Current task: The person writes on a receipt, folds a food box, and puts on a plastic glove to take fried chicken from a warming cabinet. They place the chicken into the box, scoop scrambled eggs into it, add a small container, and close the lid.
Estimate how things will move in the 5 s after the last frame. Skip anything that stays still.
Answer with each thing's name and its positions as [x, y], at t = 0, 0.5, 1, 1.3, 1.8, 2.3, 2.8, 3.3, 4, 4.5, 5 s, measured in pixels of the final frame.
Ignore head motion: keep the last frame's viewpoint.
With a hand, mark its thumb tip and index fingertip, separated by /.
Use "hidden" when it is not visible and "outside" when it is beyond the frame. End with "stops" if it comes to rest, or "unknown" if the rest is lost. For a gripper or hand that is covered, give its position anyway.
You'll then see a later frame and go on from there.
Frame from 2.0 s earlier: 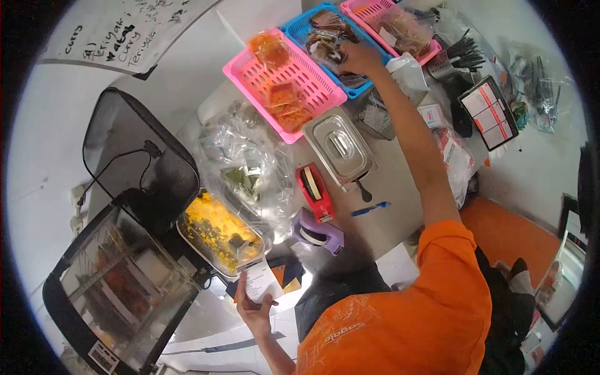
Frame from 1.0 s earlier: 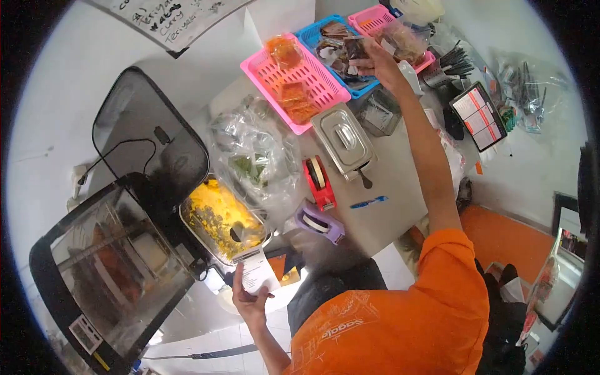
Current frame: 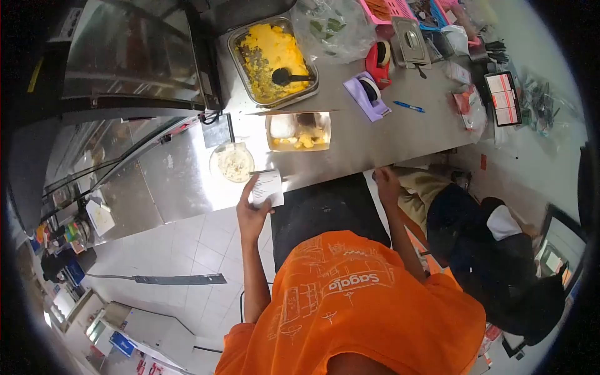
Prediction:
white paper receipt: [267, 188] [284, 168] [286, 170] [286, 167] [284, 164] [285, 163] [285, 164] [286, 166] [293, 175] [295, 171] [298, 173]
blue pen: [409, 107] [402, 104] [413, 154] [316, 187] [297, 176] [292, 180] [294, 187] [360, 155] [344, 131] stops
left hand: [269, 198]/[257, 172] [283, 171]/[274, 157] [287, 172]/[272, 160] [285, 177]/[279, 159] [281, 177]/[279, 157] [280, 178]/[278, 156] [281, 179]/[278, 157] [284, 182]/[279, 156] [292, 185]/[276, 164] [294, 186]/[291, 167] [291, 178]/[288, 163]
right hand: [375, 173]/[375, 171] [405, 107]/[408, 98] [396, 155]/[397, 142] [304, 179]/[304, 171] [284, 172]/[286, 169] [283, 175]/[283, 172] [284, 181]/[285, 178] [354, 153]/[357, 146] [304, 154]/[305, 149] [306, 168]/[313, 162] [309, 160]/[306, 155]

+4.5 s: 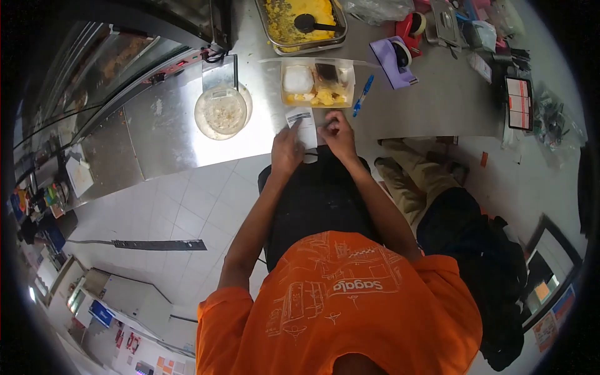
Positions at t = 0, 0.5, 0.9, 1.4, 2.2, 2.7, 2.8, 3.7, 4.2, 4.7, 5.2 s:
orange Mang Katsu food box: [318, 82] [318, 92] [318, 88] [318, 92] [316, 95] [318, 94] stops
left hand: [301, 144]/[301, 122] [300, 133]/[299, 115] [305, 107]/[299, 86] [304, 121]/[292, 80] [298, 100]/[284, 88] [296, 120]/[303, 100] [309, 116]/[316, 100] [317, 115]/[328, 101] [321, 113]/[321, 96] [321, 116]/[322, 94] [315, 115]/[325, 90]
right hand: [319, 124]/[327, 119] [325, 115]/[323, 108] [339, 102]/[343, 82] [337, 103]/[352, 72] [346, 85]/[351, 79] [351, 112]/[350, 99] [357, 106]/[357, 95] [407, 94]/[401, 96] [327, 115]/[324, 119] [335, 116]/[338, 108] [326, 123]/[323, 119]

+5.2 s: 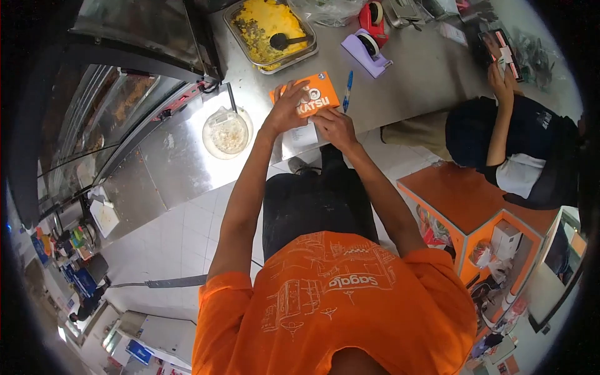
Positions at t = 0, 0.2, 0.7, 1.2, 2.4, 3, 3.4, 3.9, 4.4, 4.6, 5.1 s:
white paper receipt: [302, 135] [302, 135] [301, 135] [298, 142] [297, 125] [296, 101] [299, 100] [290, 92] [343, 72] stops
orange Mang Katsu food box: [307, 97] [307, 97] [304, 97] [304, 97] [301, 120] [295, 96] [302, 93] [290, 94] [340, 71] stops
left hand: [306, 117]/[309, 93] [308, 117]/[307, 98] [284, 117]/[276, 115] [300, 130]/[300, 126] [308, 145]/[300, 120] [308, 125]/[296, 97] [305, 126]/[291, 98] [243, 173]/[238, 153] [182, 249]/[183, 245] [161, 264]/[164, 260] [103, 264]/[100, 256]
right hand: [318, 121]/[314, 118] [319, 120]/[314, 116] [306, 133]/[310, 133] [383, 57]/[385, 56] [380, 59]/[381, 57] [354, 83]/[357, 86] [318, 118]/[329, 112] [281, 109]/[280, 80] [190, 106]/[187, 99] [101, 191]/[101, 187] [100, 253]/[99, 249]

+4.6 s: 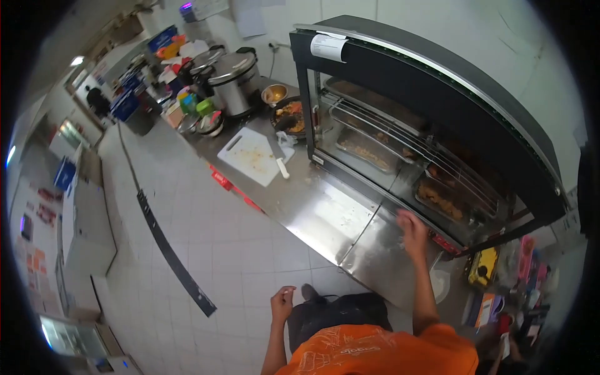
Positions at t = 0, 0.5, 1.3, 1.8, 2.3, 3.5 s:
left hand: [290, 286]/[294, 287] [262, 202]/[262, 189] [204, 110]/[225, 104] [226, 151]/[227, 144] [133, 154]/[144, 150] [150, 91]/[150, 94]
right hand: [407, 216]/[404, 212] [271, 190]/[264, 182] [214, 134]/[216, 120] [222, 127]/[221, 129] [164, 157]/[162, 151] [163, 54]/[164, 56]

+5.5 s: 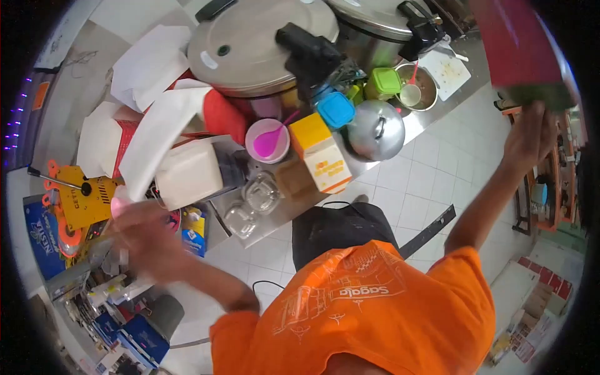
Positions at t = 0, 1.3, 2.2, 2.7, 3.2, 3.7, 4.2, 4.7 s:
red and green takeaway box with white flaps: [520, 52] [513, 107] [490, 45] stops
small orange, green and white clamshell box: [321, 153] [465, 49] [480, 50] [475, 40] stops
small orange, green and white clamshell box: hidden hidden [342, 202] [342, 202] [342, 202] [342, 202] [342, 202] [366, 236]
left hand: [144, 225]/[136, 198] [487, 70]/[481, 60] [486, 40]/[484, 37] [493, 50]/[492, 47] [467, 133]/[464, 135] [464, 210]/[462, 209] [480, 200]/[481, 196] [405, 259]/[401, 261]
right hand: [538, 100]/[535, 84] [518, 111]/[514, 109] [485, 48]/[484, 46] [487, 57]/[485, 55] [473, 89]/[471, 90] [430, 168]/[427, 169] [353, 193]/[350, 193] [375, 231]/[369, 228]

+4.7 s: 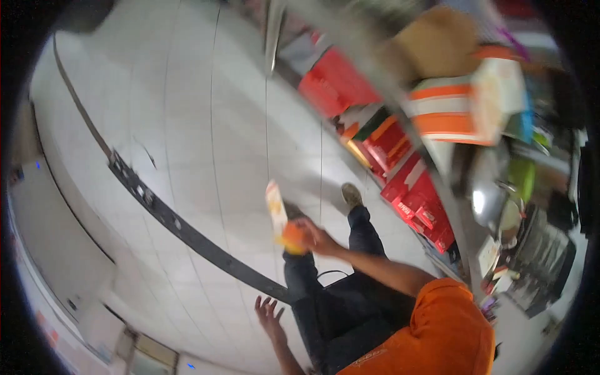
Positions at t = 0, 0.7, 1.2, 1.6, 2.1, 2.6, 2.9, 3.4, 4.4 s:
small orange, green and white clamshell box: [284, 221] [527, 277] [517, 103] [507, 105] [502, 111] stops
large steel rice cooker lid with black handle: [566, 161] [566, 161] [566, 161] [566, 161] [567, 167] hidden hidden [571, 187] [571, 203]
paper-wrapped rice ball: hidden hidden hidden hidden hidden [552, 169] [566, 174] [493, 324] [494, 277]
left hand: [273, 305]/[261, 298] [515, 287]/[562, 247] [523, 96]/[527, 48] [521, 92]/[516, 50] unknown
right hand: [299, 235]/[295, 221] [550, 234]/[548, 218] [518, 261]/[518, 251] [512, 265]/[511, 257] [536, 256]/[532, 249] [550, 167]/[550, 165] [560, 179]/[564, 171] [497, 323]/[495, 314] [497, 276]/[496, 278]

